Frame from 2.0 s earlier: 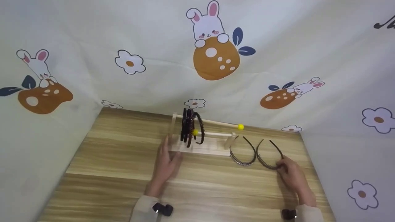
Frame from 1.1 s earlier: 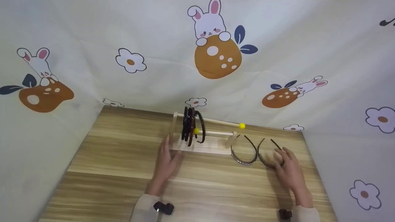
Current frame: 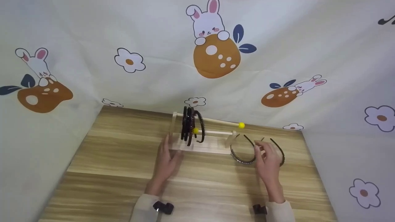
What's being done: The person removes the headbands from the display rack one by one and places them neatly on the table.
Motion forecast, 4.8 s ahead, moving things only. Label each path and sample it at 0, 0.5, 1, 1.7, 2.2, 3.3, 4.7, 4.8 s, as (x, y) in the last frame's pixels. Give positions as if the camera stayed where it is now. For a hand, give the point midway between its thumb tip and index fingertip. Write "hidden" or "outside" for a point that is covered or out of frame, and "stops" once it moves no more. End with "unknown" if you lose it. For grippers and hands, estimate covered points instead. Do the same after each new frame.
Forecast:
black toothed headband: (200, 126) (200, 126) (200, 126) (200, 126) (200, 126) (200, 125) (206, 122) (207, 122)
right hand: (253, 145) (243, 142) (233, 137) (220, 135) (209, 133) (200, 132) (207, 130) (209, 130)

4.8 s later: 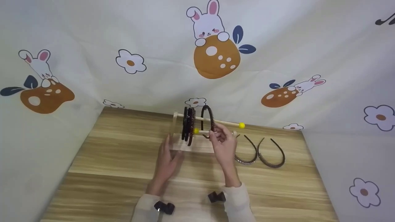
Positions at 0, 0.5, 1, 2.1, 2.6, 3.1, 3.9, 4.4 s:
black toothed headband: (207, 122) (211, 120) (214, 120) (229, 119) (236, 119) (245, 119) (253, 124) (258, 131)
right hand: (209, 130) (213, 129) (216, 129) (231, 128) (239, 128) (247, 129) (252, 135) (258, 138)

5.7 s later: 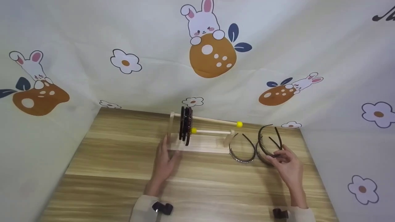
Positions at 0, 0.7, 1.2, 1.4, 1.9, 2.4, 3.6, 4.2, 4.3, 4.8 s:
black toothed headband: (270, 141) (282, 148) (289, 153) (292, 154) (299, 156) (298, 157) stops
right hand: (269, 157) (282, 165) (290, 169) (294, 171) (302, 173) (301, 173) (299, 171) (295, 167) (294, 165) (286, 154)

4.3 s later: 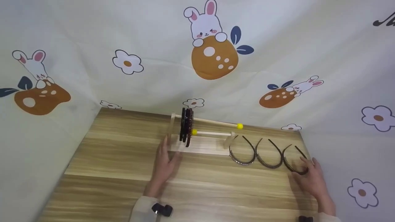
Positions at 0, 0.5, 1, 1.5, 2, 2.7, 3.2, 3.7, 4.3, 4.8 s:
right hand: (294, 168) (286, 157) (279, 151) (271, 146) (260, 144) (235, 142) (223, 140) (210, 138) (201, 134) (192, 132)

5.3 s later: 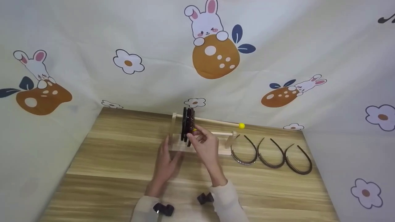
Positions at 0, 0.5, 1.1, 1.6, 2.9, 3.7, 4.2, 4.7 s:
reddish-brown toothed headband: (192, 126) (193, 126) (198, 123) (204, 120) (216, 119) (225, 119) (234, 119) (242, 119)
right hand: (188, 132) (189, 131) (198, 129) (205, 127) (218, 125) (228, 125) (237, 124) (246, 125)

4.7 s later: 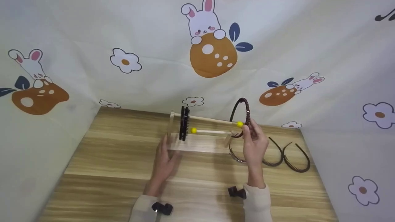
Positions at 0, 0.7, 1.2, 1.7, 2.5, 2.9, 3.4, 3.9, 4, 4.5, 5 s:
reddish-brown toothed headband: (240, 118) (245, 120) (251, 125) (256, 132) (257, 147) (254, 153) (249, 166) (245, 177) (244, 179) (244, 184) (243, 184)
right hand: (244, 124) (248, 128) (250, 137) (255, 145) (260, 163) (259, 172) (256, 185) (253, 197) (252, 199) (253, 204) (252, 203)

